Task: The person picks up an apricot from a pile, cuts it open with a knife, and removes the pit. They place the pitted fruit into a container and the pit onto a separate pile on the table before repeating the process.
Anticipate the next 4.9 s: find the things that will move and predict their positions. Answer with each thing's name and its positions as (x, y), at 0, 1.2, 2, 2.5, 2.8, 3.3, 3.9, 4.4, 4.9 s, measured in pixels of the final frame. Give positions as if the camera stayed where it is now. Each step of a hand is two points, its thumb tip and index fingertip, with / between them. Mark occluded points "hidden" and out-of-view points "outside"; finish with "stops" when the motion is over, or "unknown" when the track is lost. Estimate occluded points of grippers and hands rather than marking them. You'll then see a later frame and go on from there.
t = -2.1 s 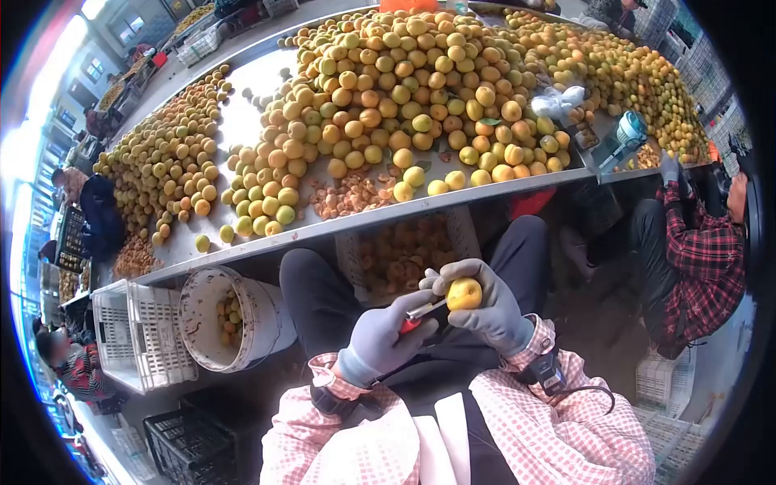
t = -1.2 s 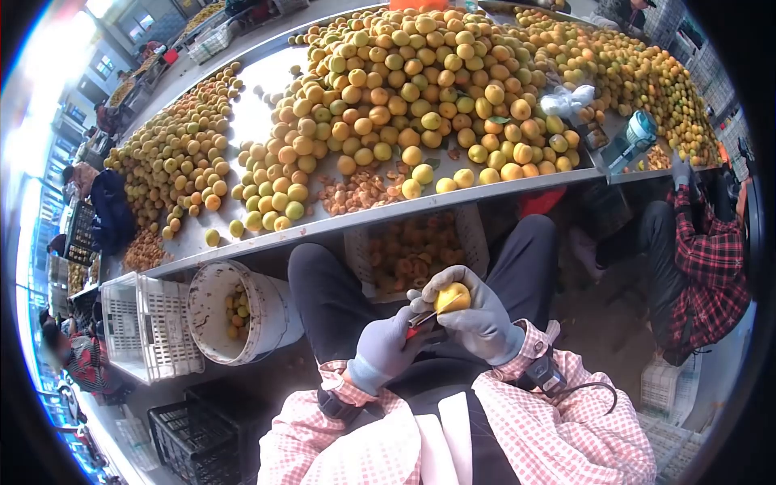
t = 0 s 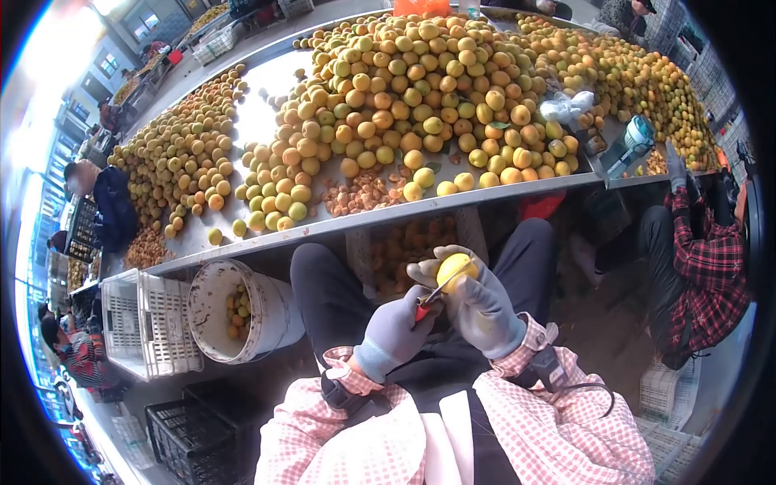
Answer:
red-handled curved knife: (427, 303) (413, 294) (429, 295) (445, 306) (433, 290) (434, 286) (402, 258) (402, 257) (388, 257)
orange-yellow apricot: (457, 273) (438, 268) (443, 296) (449, 301) (445, 280) (443, 287) (438, 274) (426, 271) (430, 332)
left hand: (436, 315)/(431, 298) (420, 302)/(411, 289) (449, 321)/(434, 259) (453, 321)/(457, 259) (455, 296)/(459, 261) (460, 312)/(442, 236) (410, 263)/(443, 255) (414, 252)/(430, 242) (411, 262)/(428, 248)
right hand: (462, 288)/(440, 252) (446, 280)/(435, 244) (450, 266)/(429, 281) (445, 280)/(429, 278) (436, 279)/(439, 265) (452, 256)/(435, 262) (459, 241)/(434, 251) (427, 270)/(411, 260) (427, 311)/(407, 325)

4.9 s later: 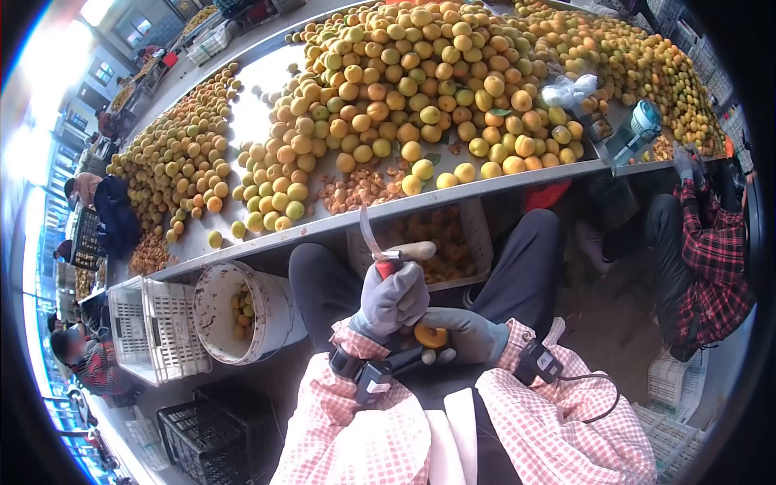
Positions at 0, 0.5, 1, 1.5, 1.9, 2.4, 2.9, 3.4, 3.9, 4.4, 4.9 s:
red-handled curved knife: (382, 261) (362, 264) (358, 281) (364, 283) (414, 303) (377, 278) (363, 260) (317, 265) (338, 256) (366, 252) (387, 249)
orange-yellow apricot: (430, 335) (428, 332) (436, 326) (433, 320) (433, 322) (433, 324) (427, 309) (434, 274) hidden hidden hidden
yellow-green apricot: (430, 115) (430, 115) (430, 115) (430, 115) (430, 115) (430, 115) (430, 115) (430, 115) (430, 115) (429, 118) (418, 235)
left hand: (407, 266)/(425, 249) (375, 252)/(395, 225) (383, 270)/(407, 253) (396, 273)/(416, 258) (452, 296)/(465, 285) (416, 261)/(433, 251) (390, 241)/(405, 232) (333, 249)/(349, 236) (359, 247)/(373, 243) (387, 246)/(397, 248) (400, 245)/(393, 237)
right hand: (426, 313)/(407, 327) (424, 323)/(412, 318) (426, 334)/(418, 314) (421, 332)/(420, 305) (421, 344)/(408, 327) (417, 334)/(418, 308) (413, 317)/(415, 296) (430, 250)/(418, 262) (388, 200)/(389, 191) (428, 133)/(430, 110) (398, 237)/(396, 228)

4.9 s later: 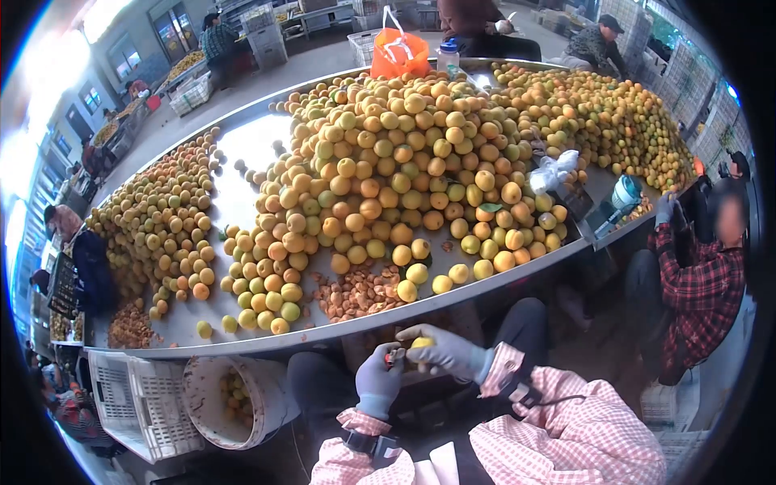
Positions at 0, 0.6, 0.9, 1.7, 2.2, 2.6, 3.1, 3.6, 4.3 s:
red-handled curved knife: (392, 356) (419, 391) (432, 391) (439, 406) (437, 398) (440, 397) (440, 403) (442, 422) (441, 402)
yellow-green apricot: (423, 347) (463, 383) (458, 392) (457, 413) (452, 404) (456, 395) (487, 382) (474, 410) (470, 390)
left hand: (404, 353)/(396, 344) (431, 393)/(426, 373) (427, 396)/(424, 373) (435, 415)/(438, 375) (435, 412)/(431, 382) (455, 419)/(441, 369) (453, 414)/(445, 391) (444, 426)/(443, 409) (447, 407)/(437, 393)
right hand: (406, 353)/(401, 339) (446, 405)/(445, 377) (440, 412)/(440, 392) (440, 434)/(439, 404) (432, 419)/(443, 394) (442, 409)/(443, 388) (482, 399)/(476, 364) (463, 432)/(463, 401) (471, 402)/(456, 370)

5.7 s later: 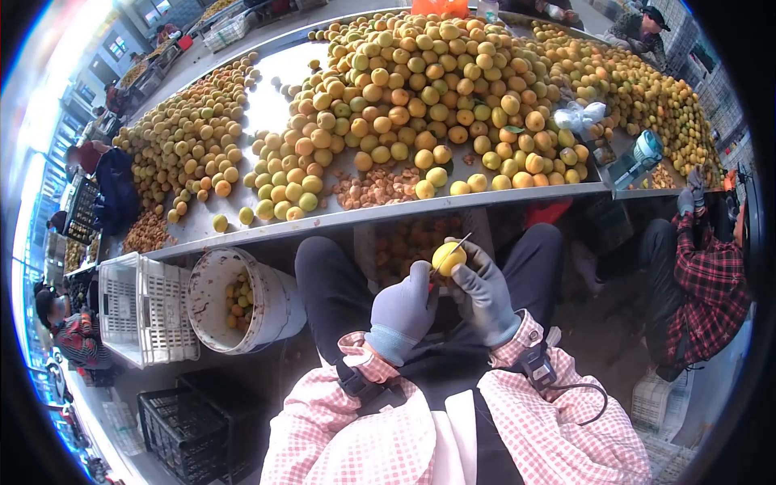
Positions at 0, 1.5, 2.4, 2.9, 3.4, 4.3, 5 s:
red-handled curved knife: (434, 276) (459, 292) (437, 256) (452, 272) (436, 253) (456, 262) (435, 259)
yellow-green apricot: (449, 258) (458, 308) (460, 271) (466, 275) (460, 262) stops
left hand: (435, 286)/(426, 271) (472, 332)/(468, 263) (456, 258)/(454, 249) (483, 289)/(472, 252) (460, 249)/(455, 234) (484, 304)/(453, 222) (478, 278)/(467, 232)
right hand: (460, 268)/(448, 243) (447, 295)/(433, 291) (472, 254)/(465, 257) (484, 243)/(468, 255) (474, 228)/(455, 247) (475, 245)/(465, 253) (491, 245)/(471, 249)

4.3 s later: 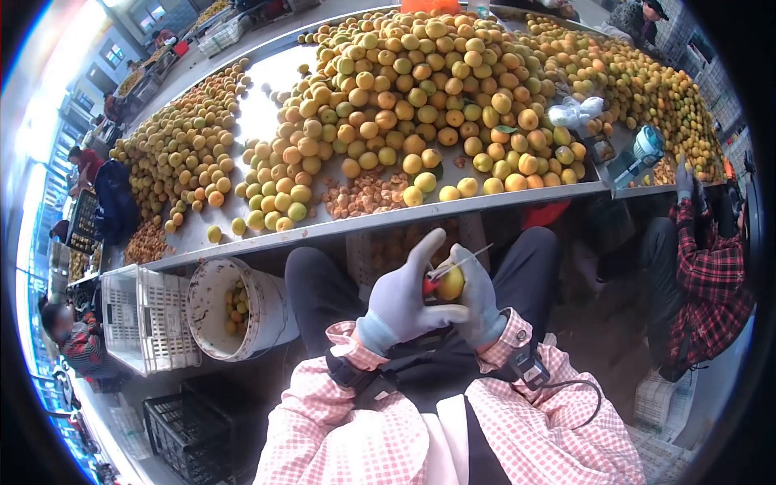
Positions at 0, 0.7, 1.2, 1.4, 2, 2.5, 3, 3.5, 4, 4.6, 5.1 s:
red-handled curved knife: (436, 278) (412, 276) (425, 287) (410, 277) (412, 279) (410, 270) (416, 281) (383, 247) (370, 252) (370, 268) (373, 271)
yellow-green apricot: (450, 283) (443, 280) (453, 284) (447, 280) (441, 276) (442, 274) (441, 277) (456, 265) (435, 305) (426, 347) (433, 327)
left hand: (465, 321)/(433, 235) (455, 298)/(448, 246) (469, 311)/(458, 254) (449, 296)/(446, 247) (450, 285)/(446, 252) (450, 291)/(426, 232) (456, 294)/(448, 250) (400, 240)/(409, 234) (398, 249)/(417, 235) (393, 268)/(421, 261) (377, 267)/(408, 237)
right hand: (456, 259)/(446, 266) (469, 262)/(449, 265) (479, 258)/(458, 263) (476, 267)/(453, 267) (464, 268)/(449, 267) (460, 247)/(443, 263) (459, 263)/(448, 267) (480, 237)/(449, 250) (441, 288)/(423, 290) (419, 343)/(405, 342) (414, 336)/(413, 323)

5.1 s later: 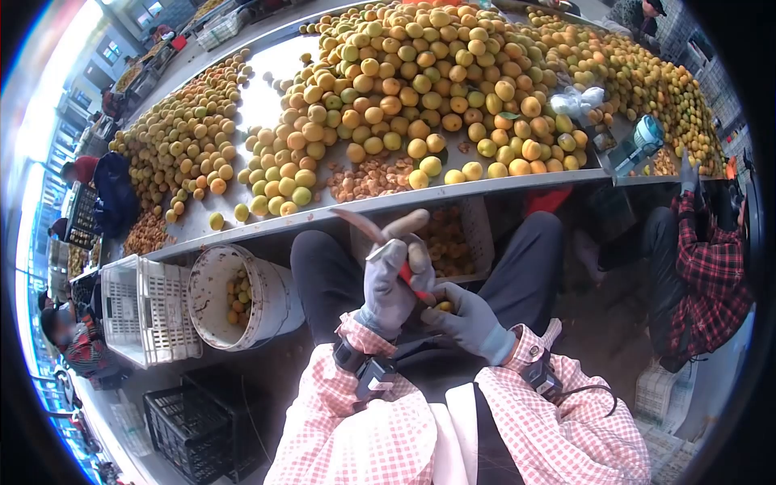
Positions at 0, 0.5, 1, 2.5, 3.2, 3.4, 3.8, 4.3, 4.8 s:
red-handled curved knife: (386, 246) (372, 261) (380, 269) (375, 240) (376, 229) (373, 224) (375, 243) (355, 257) (368, 287)
yellow-green apricot: (443, 307) (436, 319) (435, 314) (442, 286) (440, 286) (439, 280) (439, 290) (446, 298) (445, 314)
left hand: (390, 241)/(419, 213) (398, 255)/(429, 249) (413, 255)/(433, 253) (400, 218)/(428, 221) (402, 207)/(430, 211) (393, 206)/(419, 209) (408, 230)/(436, 238) (386, 249)/(425, 256) (401, 289)/(436, 290)
right hand: (424, 315)/(423, 303) (421, 333)/(417, 316) (425, 328)/(425, 303) (427, 296)/(428, 268) (437, 279)/(436, 265) (443, 260)/(438, 256) (430, 302)/(428, 273) (429, 315)/(425, 291) (428, 333)/(423, 307)

